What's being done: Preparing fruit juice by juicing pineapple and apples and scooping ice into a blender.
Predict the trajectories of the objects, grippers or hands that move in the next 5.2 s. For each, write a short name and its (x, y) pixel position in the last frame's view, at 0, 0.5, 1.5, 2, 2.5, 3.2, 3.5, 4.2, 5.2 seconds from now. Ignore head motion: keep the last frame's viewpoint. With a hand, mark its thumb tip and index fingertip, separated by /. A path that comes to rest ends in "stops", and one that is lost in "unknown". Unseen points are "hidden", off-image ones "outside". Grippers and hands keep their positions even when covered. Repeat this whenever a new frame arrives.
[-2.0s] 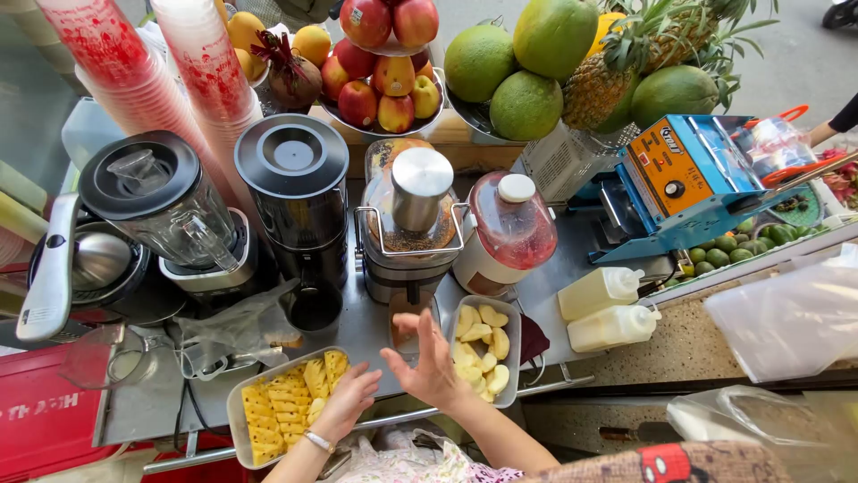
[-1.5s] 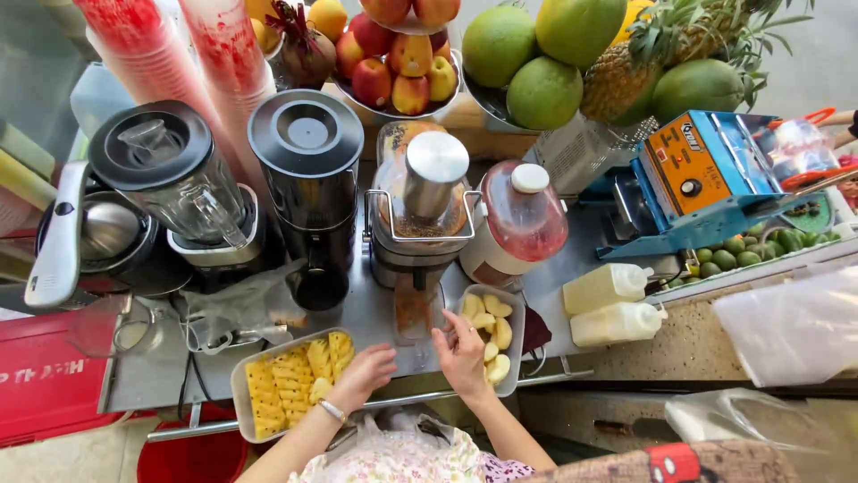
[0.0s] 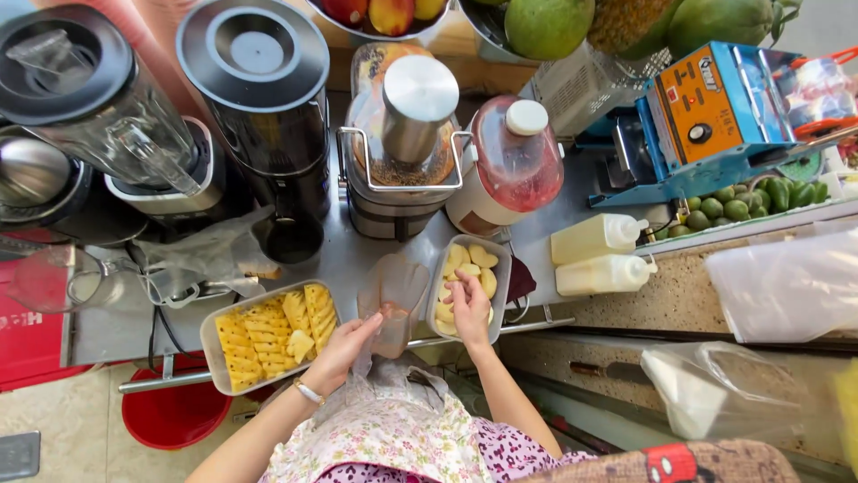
clear rectangular juice jug: (394, 301) (359, 296) (310, 308) (389, 296) (406, 271) (398, 285) stops
clear round measuring cup: (60, 279) (60, 279) (60, 279) (60, 279) (60, 279) (60, 279) (60, 279) (60, 279) (183, 391)
left hand: (376, 318)/(380, 332) (346, 338)/(354, 311) (294, 365)/(304, 329) (396, 314)/(405, 322) (419, 304)/(415, 305) (335, 289)/(322, 265) (265, 322)/(251, 307) (93, 406)/(80, 392) outside
right hand: (455, 283)/(455, 270) (441, 287)/(439, 276) (414, 258)/(416, 248) (458, 281)/(457, 273) (442, 289)/(439, 280) (422, 260)/(426, 247) (405, 311)/(406, 296) (111, 320)/(101, 271) (185, 404)/(196, 399)

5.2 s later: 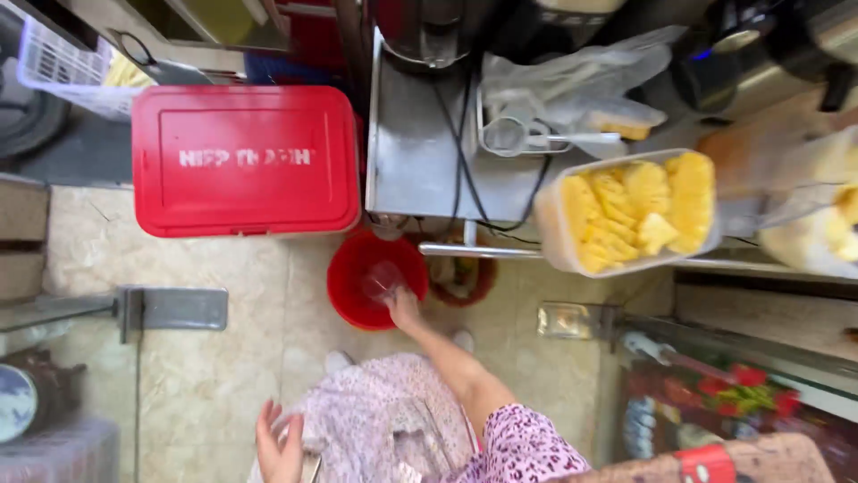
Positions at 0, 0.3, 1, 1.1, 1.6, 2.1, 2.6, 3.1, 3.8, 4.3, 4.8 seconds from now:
clear round measuring cup: (383, 282) (389, 298) (394, 282) (406, 286) (609, 358) (757, 308) outside outside outside outside outside
left hand: (299, 426)/(267, 411) (249, 447)/(219, 443) (274, 414)/(253, 405) (296, 396)/(277, 383) (466, 296)/(459, 273) (701, 215)/(688, 192) (666, 102)/(657, 109) (583, 66)/(589, 65) (662, 103)/(648, 96) outside unknown
right hand: (386, 296)/(394, 292) (382, 307)/(392, 303) (402, 305)/(407, 300) (417, 311)/(422, 305) (595, 398)/(597, 391) (763, 342)/(763, 333) outside outside outside outside outside

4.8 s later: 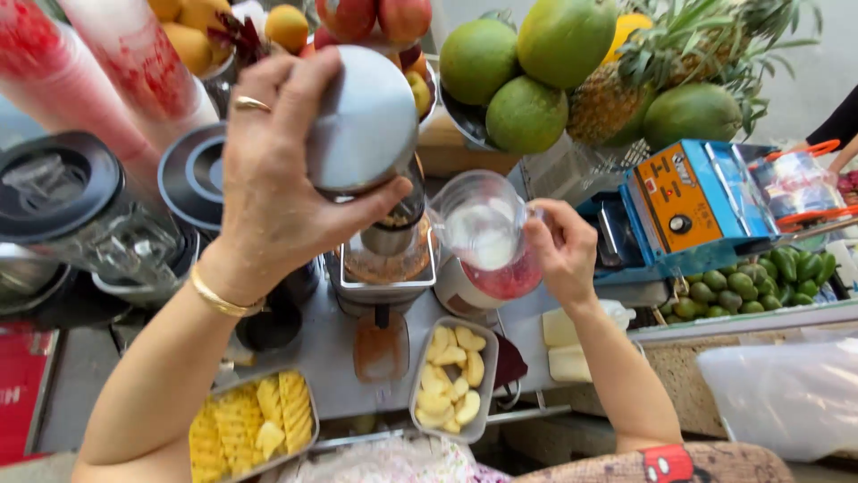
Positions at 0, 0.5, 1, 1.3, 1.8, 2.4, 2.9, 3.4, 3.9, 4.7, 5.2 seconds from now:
clear round measuring cup: (480, 220) (454, 164) (437, 157) (415, 170) (430, 164) (19, 451) (59, 354) (54, 343) stops
black juicer pusher with steel cap: (357, 123) (263, 302) (373, 353) (393, 343) (382, 337) (378, 323) (378, 323) (378, 323) (386, 321) (390, 322) (423, 339)
left hand: (398, 184)/(327, 67) (280, 355)/(163, 267) (385, 388)/(366, 330) (401, 375)/(392, 319) (391, 383)/(374, 319) (63, 454)/(80, 432) (75, 354)/(98, 348) (321, 316)/(320, 293) (325, 246)/(334, 245) (342, 280)/(339, 276) (326, 350)/(314, 328)
right hand: (528, 214)/(530, 204) (461, 141)/(472, 122) (424, 132)/(437, 104) (399, 161)/(409, 139) (487, 192)/(500, 180) (160, 472)/(127, 428) (316, 394)/(309, 373) (356, 361)/(382, 305) (368, 351)/(380, 303) (370, 350)/(381, 304) (409, 360)/(438, 319)

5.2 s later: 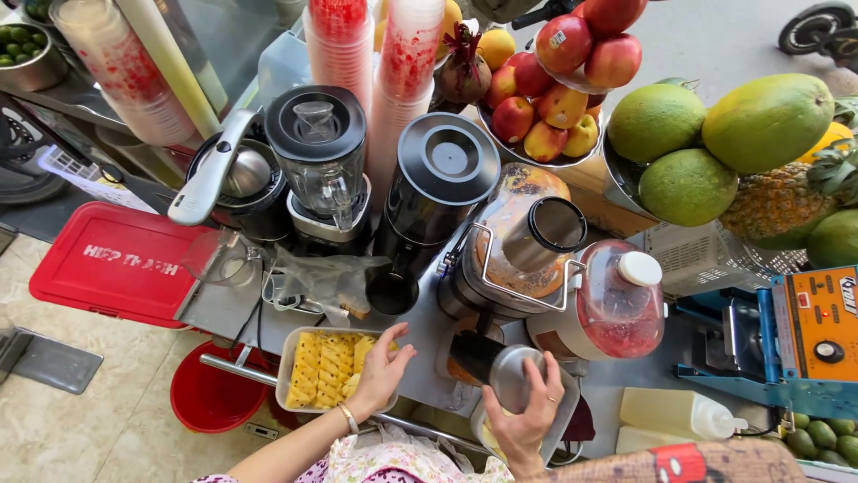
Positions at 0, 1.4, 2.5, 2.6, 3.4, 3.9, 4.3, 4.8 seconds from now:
black juicer pusher with steel cap: (504, 372) (608, 422) (618, 379) (619, 381) (622, 371) stops
left hand: (408, 347)/(404, 324) (429, 357)/(428, 338) (413, 356)/(412, 340) (415, 356)/(414, 340) (429, 352)/(434, 335) (423, 357)/(425, 349) (418, 342)/(425, 348) (425, 335)/(433, 339)
right hand: (484, 386)/(526, 359) (602, 452)/(585, 426) (610, 399)/(593, 404) (605, 401)/(592, 407) (491, 386)/(503, 377) (473, 379)/(498, 371) (464, 383)/(495, 370) (457, 382)/(477, 374)

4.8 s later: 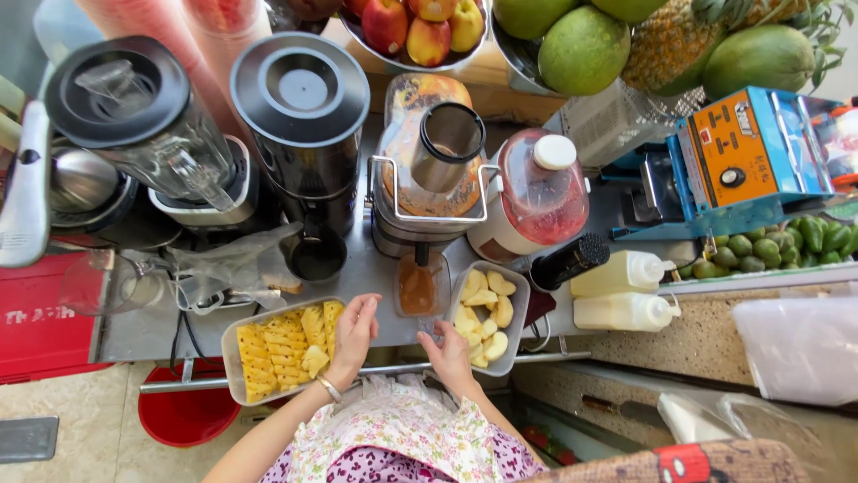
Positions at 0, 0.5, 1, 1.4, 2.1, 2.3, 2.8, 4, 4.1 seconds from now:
left hand: (373, 302)/(383, 302) (369, 313)/(371, 304) (363, 307)/(367, 298) (351, 313)/(354, 303) (352, 311)/(357, 303) (354, 314)/(358, 305) (372, 316)/(376, 309) (506, 157)/(476, 105) (506, 157)/(475, 104)
right hand: (421, 333)/(439, 317) (417, 328)/(431, 329) (423, 272)/(433, 269) (417, 264)/(431, 267) (422, 276)/(430, 266) (438, 298)/(446, 280) (451, 329)/(449, 336) (418, 332)/(423, 330) (418, 330)/(423, 331)

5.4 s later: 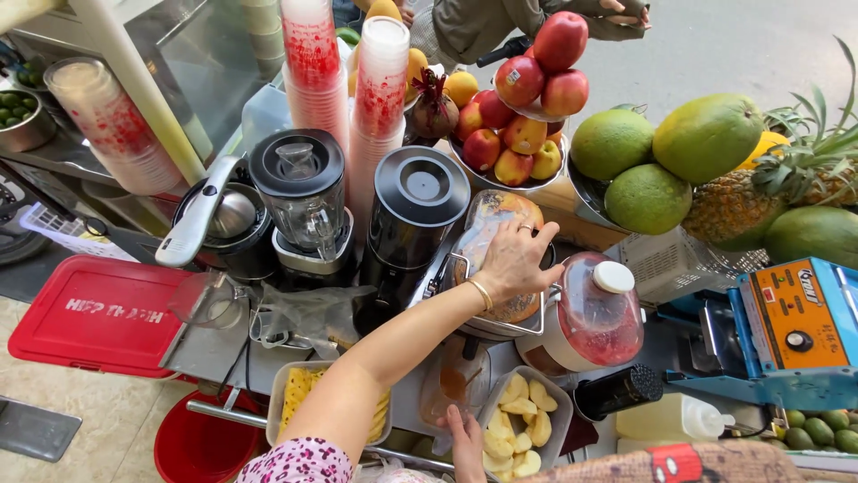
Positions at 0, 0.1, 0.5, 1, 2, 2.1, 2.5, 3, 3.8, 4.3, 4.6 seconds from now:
clear rectangular juice jug: (454, 382) (452, 387) (459, 403) (457, 403) (458, 379) (457, 375) (461, 358) (461, 358) (461, 358) (461, 358) (470, 362)
left hand: (560, 267)/(554, 225) (558, 276)/(550, 232) (560, 315)/(553, 271) (557, 320)/(550, 277) (560, 262)/(546, 220) (560, 260)/(545, 214) (545, 275)/(546, 225) (437, 383)/(442, 357) (427, 406)/(424, 389) (416, 407)/(417, 395) (396, 403)/(401, 391)
right hand: (453, 407)/(447, 414) (451, 411)/(444, 418) (461, 418)/(453, 429) (458, 421)/(452, 429) (454, 413)/(448, 411) (451, 414)/(448, 408) (444, 415)/(445, 414) (555, 425)/(560, 419) (450, 408)/(462, 397) (455, 392)/(458, 403) (465, 395)/(461, 397)

